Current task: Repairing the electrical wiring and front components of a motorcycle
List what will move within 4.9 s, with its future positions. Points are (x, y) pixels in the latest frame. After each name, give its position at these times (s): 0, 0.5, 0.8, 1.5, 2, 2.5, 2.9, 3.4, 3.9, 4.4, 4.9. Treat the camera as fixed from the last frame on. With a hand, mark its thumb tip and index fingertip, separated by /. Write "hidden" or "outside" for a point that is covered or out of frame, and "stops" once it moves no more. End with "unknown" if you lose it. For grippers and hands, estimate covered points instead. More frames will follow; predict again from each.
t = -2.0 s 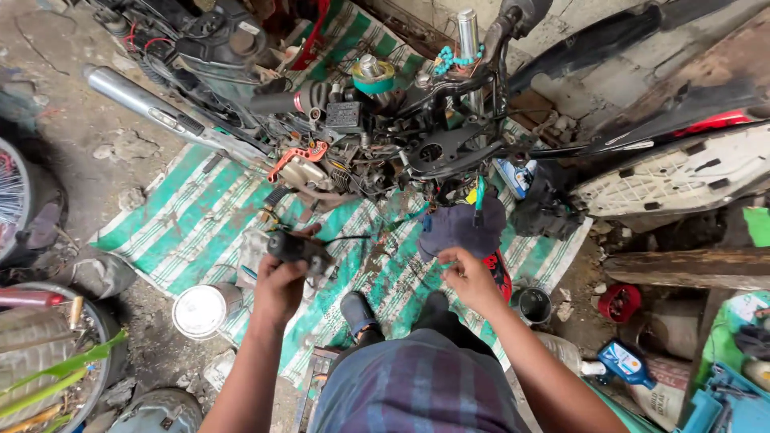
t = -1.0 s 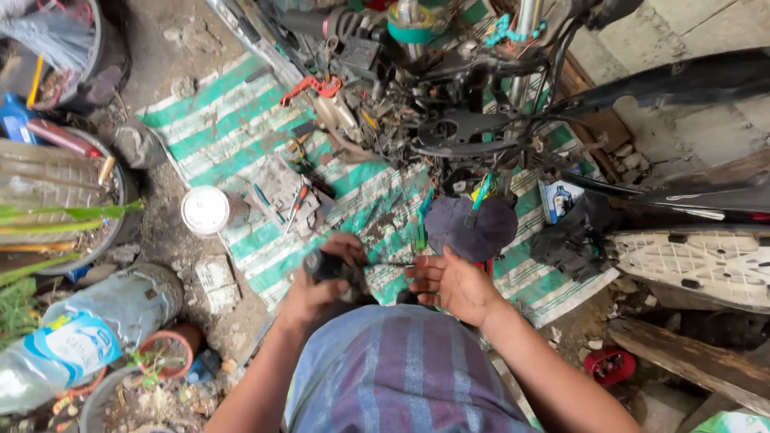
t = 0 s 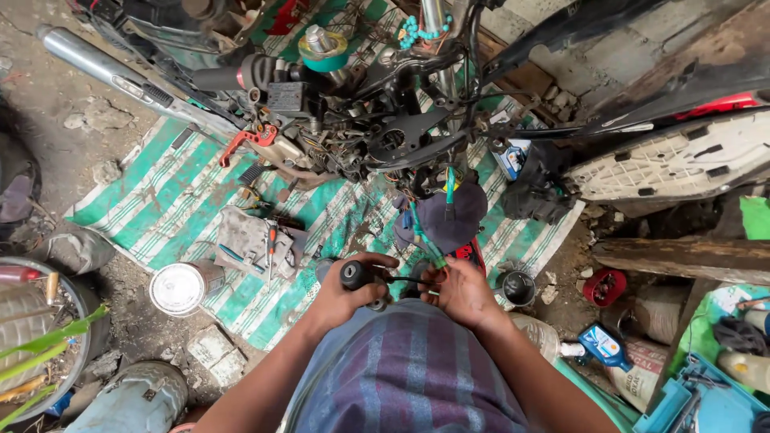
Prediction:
black motorcycle part with cable: (363, 279) (367, 275) (380, 267) (400, 241) (422, 226) (423, 260) (433, 265) (431, 272) stops
green wiring connector with wires: (434, 254) (437, 250) (443, 249) (455, 236) (468, 225) (464, 216) (468, 223) (466, 228) (460, 224) stops
left hand: (388, 295)/(394, 267) (394, 291)/(397, 273) (402, 281)/(406, 261) (414, 239)/(422, 229) (433, 223)/(441, 208) (403, 237)/(398, 228) (452, 233)/(466, 220) (458, 244)/(465, 229) (454, 240)/(457, 226) (453, 244)/(453, 230) (449, 250)/(450, 236)
right hand: (448, 258)/(432, 269) (447, 255)/(430, 265) (450, 252)/(434, 262) (465, 235)/(450, 258) (477, 231)/(471, 253) (476, 220)/(470, 249) (475, 229)/(472, 258) (473, 234)/(471, 261) (468, 231)/(464, 257) (463, 231)/(465, 259) (461, 253)/(463, 272)

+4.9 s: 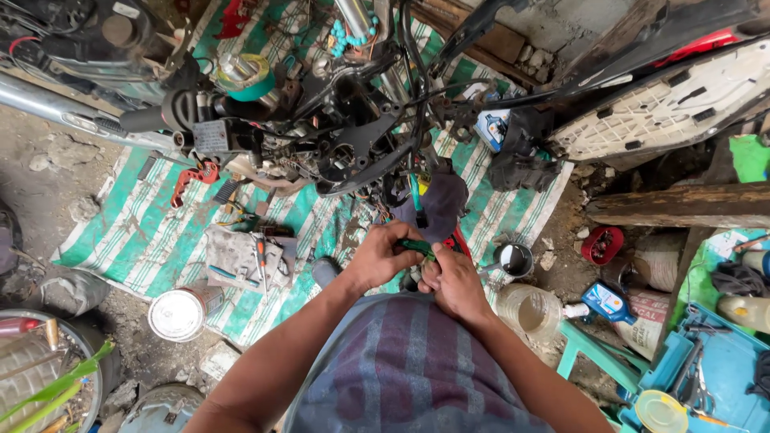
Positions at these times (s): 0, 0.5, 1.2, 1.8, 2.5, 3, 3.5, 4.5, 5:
green wiring connector with wires: (417, 247) (428, 240) (410, 249) (415, 247) (414, 244) (406, 242) (402, 244) (397, 235) (394, 235)
left hand: (424, 258)/(424, 242) (410, 254)/(411, 246) (411, 261)/(419, 239) (422, 260)/(424, 239) (420, 250)/(418, 242) (413, 250)/(407, 238) (408, 254)/(409, 240) (414, 237)/(411, 246) (406, 236)/(406, 244)
right hand: (439, 256)/(445, 274) (439, 236)/(438, 263) (423, 252)/(413, 277) (426, 254)/(421, 281) (425, 250)/(420, 275) (421, 251)/(413, 274) (414, 251)/(413, 274) (424, 256)/(418, 261) (418, 254)/(422, 265)

